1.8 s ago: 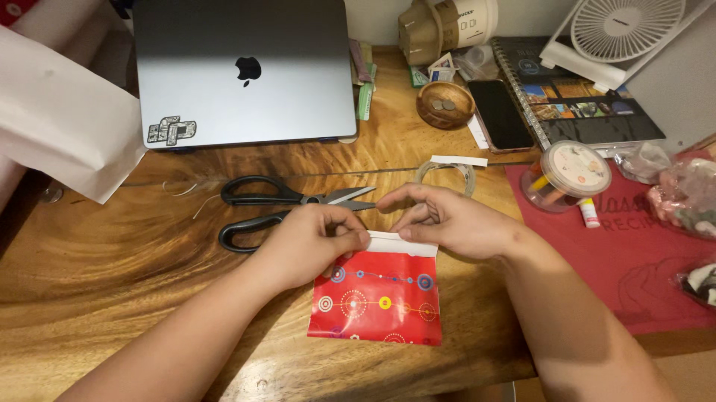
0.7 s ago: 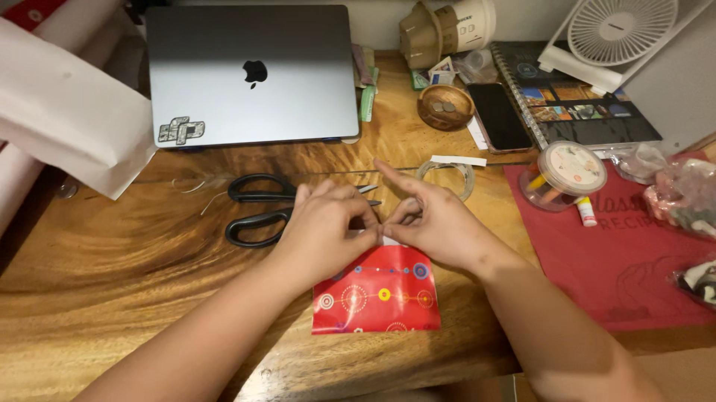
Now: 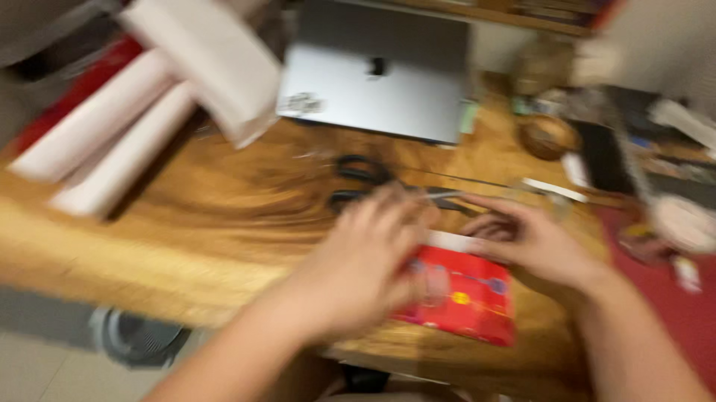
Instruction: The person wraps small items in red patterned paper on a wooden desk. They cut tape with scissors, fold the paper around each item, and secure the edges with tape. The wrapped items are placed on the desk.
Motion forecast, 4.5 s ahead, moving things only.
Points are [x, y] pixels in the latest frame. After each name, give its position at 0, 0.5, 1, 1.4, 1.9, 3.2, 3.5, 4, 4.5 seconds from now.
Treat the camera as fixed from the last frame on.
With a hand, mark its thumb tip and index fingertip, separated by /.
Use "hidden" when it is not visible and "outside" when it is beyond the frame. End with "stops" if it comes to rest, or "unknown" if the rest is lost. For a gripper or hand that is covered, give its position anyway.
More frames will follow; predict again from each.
red patterned paper packet: [456, 290] [640, 312] stops
small round blue-gray fan: [140, 337] [140, 337] [281, 264] [281, 282] [289, 282] [258, 315] [246, 340] hidden hidden
left hand: [424, 286]/[421, 225] [274, 283]/[287, 287] [272, 280]/[252, 258] [284, 277]/[250, 244] [292, 283]/[261, 267] [270, 321]/[220, 310] [243, 320]/[198, 320] [135, 303]/[104, 288] [376, 211]/[374, 201]
right hand: [475, 250]/[460, 200] [371, 316]/[348, 294] [395, 379]/[388, 368] [440, 394]/[429, 386] [452, 384]/[434, 381] [361, 383]/[372, 359] [333, 371]/[331, 347] [291, 369]/[255, 348] [467, 191]/[468, 181]

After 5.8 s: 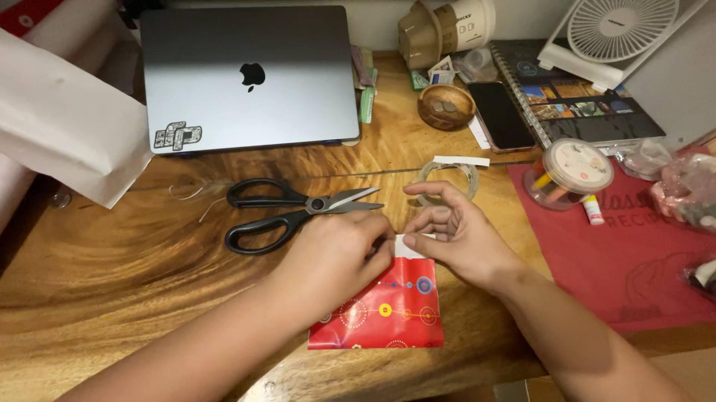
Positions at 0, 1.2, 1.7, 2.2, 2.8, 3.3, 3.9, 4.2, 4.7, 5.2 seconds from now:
red patterned paper packet: [380, 299] [368, 305] [370, 301] [369, 301] [363, 305] [365, 305] [356, 308] [359, 305] [369, 306] [373, 292]
left hand: [391, 246]/[382, 240] [381, 254]/[372, 243] [365, 252]/[355, 243] [373, 247]/[374, 230] [373, 254]/[370, 249] [378, 256]/[373, 252] [368, 252]/[364, 244] [377, 256]/[370, 248] [380, 254]/[382, 236] [366, 243]/[374, 220]
right hand: [410, 243]/[407, 194] [402, 248]/[400, 185] [404, 246]/[400, 191] [402, 244]/[397, 191] [397, 254]/[394, 201] [397, 259]/[397, 211] [397, 259]/[401, 200] [392, 252]/[403, 196] [393, 248]/[404, 194] [392, 234]/[406, 180]

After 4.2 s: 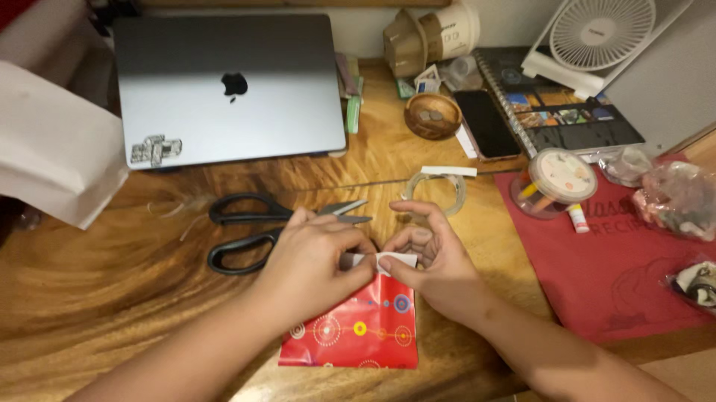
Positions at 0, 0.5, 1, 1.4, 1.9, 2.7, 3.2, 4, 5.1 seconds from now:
red patterned paper packet: [352, 318] [361, 320] [363, 305] [360, 289] [355, 290] [354, 291] [351, 284] [355, 286] [353, 296]
left hand: [369, 269]/[363, 261] [372, 267]/[374, 249] [359, 256]/[367, 233] [357, 239]/[354, 231] [353, 242]/[352, 231] [350, 242]/[353, 229] [342, 224]/[333, 215] [326, 265]/[319, 221] [314, 264]/[327, 255]
right hand: [385, 264]/[394, 209] [386, 261]/[395, 207] [384, 246]/[397, 192] [378, 235]/[388, 184] [375, 235]/[386, 185] [376, 238]/[386, 186] [377, 235]/[390, 186] [397, 266]/[392, 220] [394, 270]/[376, 257]

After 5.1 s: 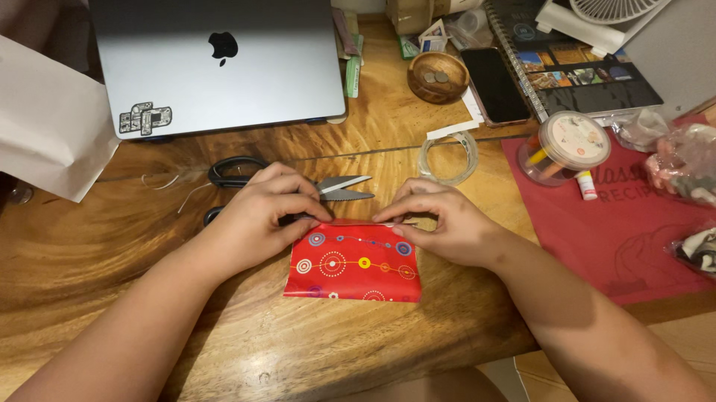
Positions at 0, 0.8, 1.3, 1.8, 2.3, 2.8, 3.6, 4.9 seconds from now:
red patterned paper packet: [354, 260] [359, 261] [358, 266] [358, 268] [361, 270] [378, 219] [369, 156] [371, 145]
left hand: [312, 229]/[325, 219] [317, 229]/[312, 228] [329, 258]/[354, 235] [317, 226]/[304, 219] [368, 261]/[362, 207] [337, 226]/[346, 203] [368, 233]/[369, 198] [309, 159]/[317, 161]
right hand: [395, 234]/[376, 221] [424, 240]/[390, 234] [382, 300]/[370, 239] [389, 291]/[384, 194] [384, 279]/[372, 188] [423, 188]/[421, 186] [405, 187]/[397, 143] [425, 159]/[422, 133]

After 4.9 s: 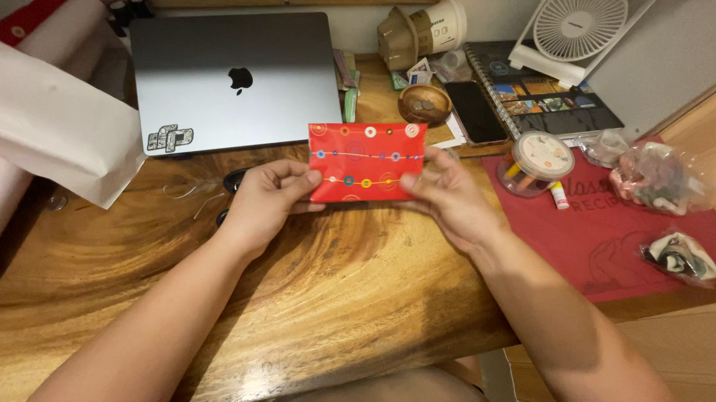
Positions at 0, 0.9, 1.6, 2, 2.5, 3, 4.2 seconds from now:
red patterned paper packet: [366, 163] [363, 166] [366, 167] [363, 163] [362, 158] [363, 168] [330, 112]
left hand: [314, 173]/[320, 177] [311, 169]/[315, 172] [310, 170]/[313, 171] [304, 168]/[308, 168] [299, 164]/[306, 164] [306, 187]/[307, 191] [281, 110]/[279, 111]
right hand: [412, 174]/[409, 153] [411, 182]/[401, 168] [422, 171]/[415, 171] [422, 168]/[414, 170] [427, 167]/[418, 164] [427, 166]/[422, 163] [379, 126]/[383, 126]

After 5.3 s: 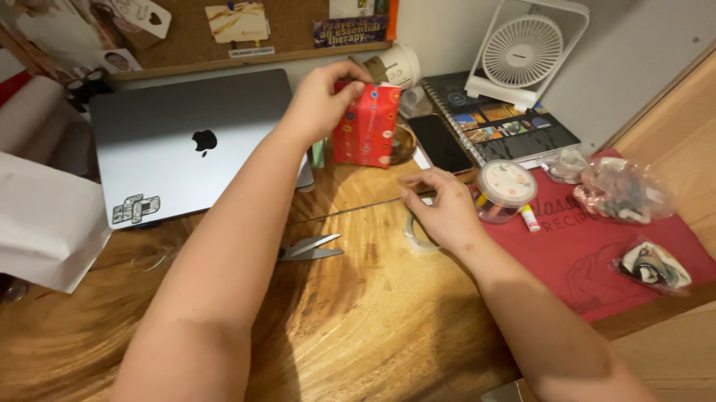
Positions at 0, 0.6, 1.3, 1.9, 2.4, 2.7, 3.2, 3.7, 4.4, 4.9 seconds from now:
red patterned paper packet: [365, 125] [386, 154] [378, 157] stops
white-backed red wrapping paper sheet: [47, 218] [47, 218] [47, 218] outside outside [276, 301] [310, 346] [318, 327] [325, 291] [329, 287]
left hand: [361, 90]/[366, 85] [385, 112]/[385, 105] [313, 157]/[319, 147] outside outside [230, 346]/[187, 271] [253, 350]/[277, 316] [271, 389]/[289, 361] [288, 298]/[274, 302] [300, 286]/[280, 292]
right hand: [404, 192]/[406, 179] [387, 212]/[395, 195] [425, 181]/[424, 171] [308, 307]/[317, 300] [324, 297]/[327, 288] [349, 268]/[348, 241] [400, 399]/[348, 359] [398, 365]/[388, 350] [388, 293]/[401, 309] [384, 289]/[405, 304]

